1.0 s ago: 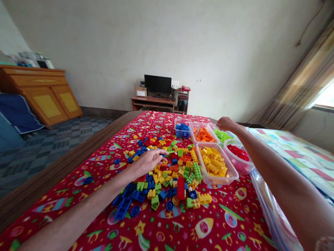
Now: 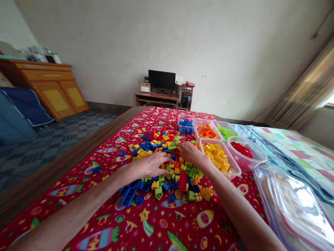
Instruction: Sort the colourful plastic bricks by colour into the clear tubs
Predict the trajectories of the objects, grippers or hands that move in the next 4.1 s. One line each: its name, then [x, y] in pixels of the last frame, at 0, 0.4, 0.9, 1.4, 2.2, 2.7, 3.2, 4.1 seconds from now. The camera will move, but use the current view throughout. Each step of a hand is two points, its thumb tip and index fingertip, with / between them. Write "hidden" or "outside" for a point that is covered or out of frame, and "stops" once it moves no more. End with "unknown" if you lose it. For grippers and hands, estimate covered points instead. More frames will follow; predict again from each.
pile of mixed colourful bricks: [163, 171] [162, 165] [164, 165] [160, 160] [158, 162] [159, 166] stops
handful of green bricks: hidden hidden hidden hidden hidden [182, 145] [188, 136] [184, 142]
long yellow brick: [207, 192] [207, 192] [207, 192] [205, 186] stops
left hand: [168, 171]/[172, 164] [192, 211]/[198, 198] [185, 179]/[189, 169] [187, 184]/[186, 183] [181, 163]/[185, 156] [182, 148]/[177, 143] [186, 168]/[183, 162] [181, 146]/[177, 137]
right hand: [184, 152]/[178, 148] [184, 144]/[181, 142] [194, 138]/[192, 139] [187, 140]/[186, 142] [192, 136]/[191, 140] [181, 136]/[179, 137] [187, 133]/[186, 140] [179, 146]/[178, 136]

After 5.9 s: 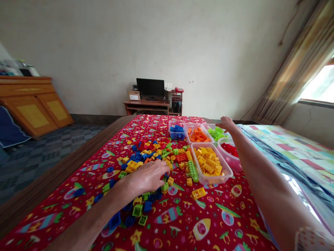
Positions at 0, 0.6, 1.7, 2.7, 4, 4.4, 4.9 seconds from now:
handful of green bricks: hidden hidden [168, 152] [167, 160] [184, 144] [193, 140] [203, 135]
left hand: [161, 180]/[166, 178] [164, 181]/[167, 182] [166, 158]/[167, 147] [162, 158]/[166, 158] stops

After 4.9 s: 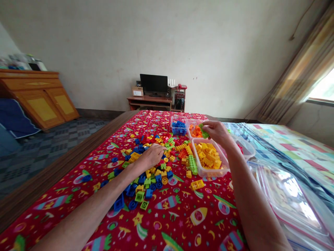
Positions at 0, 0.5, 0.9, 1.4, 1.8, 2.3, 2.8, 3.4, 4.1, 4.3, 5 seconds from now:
handful of green bricks: [204, 130] [215, 123] [218, 129] hidden hidden hidden hidden hidden hidden hidden hidden
left hand: [162, 150]/[167, 152] [163, 151]/[167, 151] [163, 150]/[167, 151] [162, 151]/[167, 151] [161, 152]/[165, 151] [150, 148]/[156, 146] [155, 154]/[160, 151] [156, 157]/[160, 151] [156, 151]/[159, 149] [158, 158]/[160, 156] [160, 153]/[159, 148]
right hand: [204, 128]/[199, 127] [215, 122]/[214, 121] [218, 114]/[217, 112] [189, 127]/[185, 130] [175, 149]/[172, 150] [174, 158]/[168, 157] [166, 160]/[159, 157] [162, 160]/[159, 159] [174, 150]/[167, 143] [172, 151]/[168, 150] [165, 152]/[166, 147]

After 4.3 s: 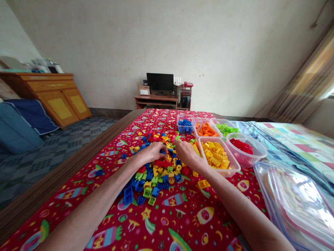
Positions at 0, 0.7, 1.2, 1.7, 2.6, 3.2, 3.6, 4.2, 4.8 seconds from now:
handful of blue bricks: hidden [167, 149] [167, 150] [167, 150] [170, 148] [177, 144] [184, 122] [183, 123] hidden
left hand: [165, 156]/[166, 153] [167, 151]/[165, 146] [164, 153]/[168, 148] [166, 155]/[164, 150] [168, 133]/[179, 140] [161, 135]/[164, 132] [166, 151]/[168, 144] [165, 150]/[168, 143] [149, 133]/[152, 125]
right hand: [179, 149]/[174, 148] [172, 150]/[172, 145] [171, 154]/[173, 153] [170, 151]/[172, 149] [169, 140]/[170, 144] [170, 142]/[172, 144] [181, 125]/[180, 126] [189, 113]/[188, 115] [126, 233]/[114, 212]

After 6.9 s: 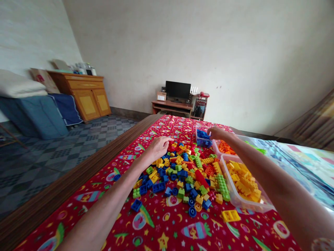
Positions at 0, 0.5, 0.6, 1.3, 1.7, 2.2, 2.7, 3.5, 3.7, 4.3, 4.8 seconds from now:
pile of mixed colourful bricks: [176, 176] [176, 176] [176, 176] [176, 176] [176, 176] [176, 176] [176, 176] [174, 174] [172, 173] [183, 178] [186, 178]
few small blue bricks: hidden [194, 149] [195, 150] [195, 157] [196, 159] [200, 157] [210, 136] hidden hidden hidden hidden
left hand: [167, 142]/[175, 141] [190, 148]/[195, 146] [194, 148]/[198, 150] [196, 156]/[199, 156] [195, 156]/[203, 156] [203, 164]/[205, 159] [199, 157]/[200, 157] [165, 151]/[166, 145] [144, 170]/[144, 157] [185, 172]/[187, 158] [135, 223]/[139, 173]
right hand: [210, 136]/[207, 135] [198, 153]/[192, 144] [197, 155]/[191, 148] [198, 158]/[194, 158] [198, 161]/[194, 161] [203, 155]/[198, 159] [216, 127]/[214, 127] [198, 160]/[198, 168] [201, 157]/[200, 164] stops

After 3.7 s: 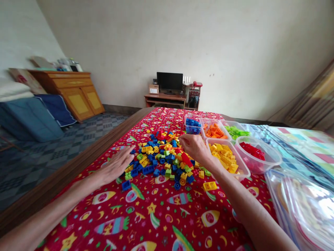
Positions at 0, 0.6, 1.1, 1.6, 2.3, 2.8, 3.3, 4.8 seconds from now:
pile of mixed colourful bricks: [163, 159] [169, 160] [170, 159] [177, 161] [176, 160] [178, 162] [175, 163] [175, 163]
left hand: [133, 157]/[135, 146] [169, 154]/[172, 143] [129, 199]/[129, 159] [174, 168]/[171, 142] [156, 141]/[157, 137] [171, 133]/[177, 130] [169, 143]/[171, 142] [170, 149]/[171, 150]
right hand: [183, 140]/[183, 147] [182, 143]/[181, 149] [183, 142]/[182, 149] [181, 143]/[180, 149] [188, 138]/[186, 144] [189, 140]/[186, 144] [180, 156]/[176, 154] [181, 147]/[180, 145]

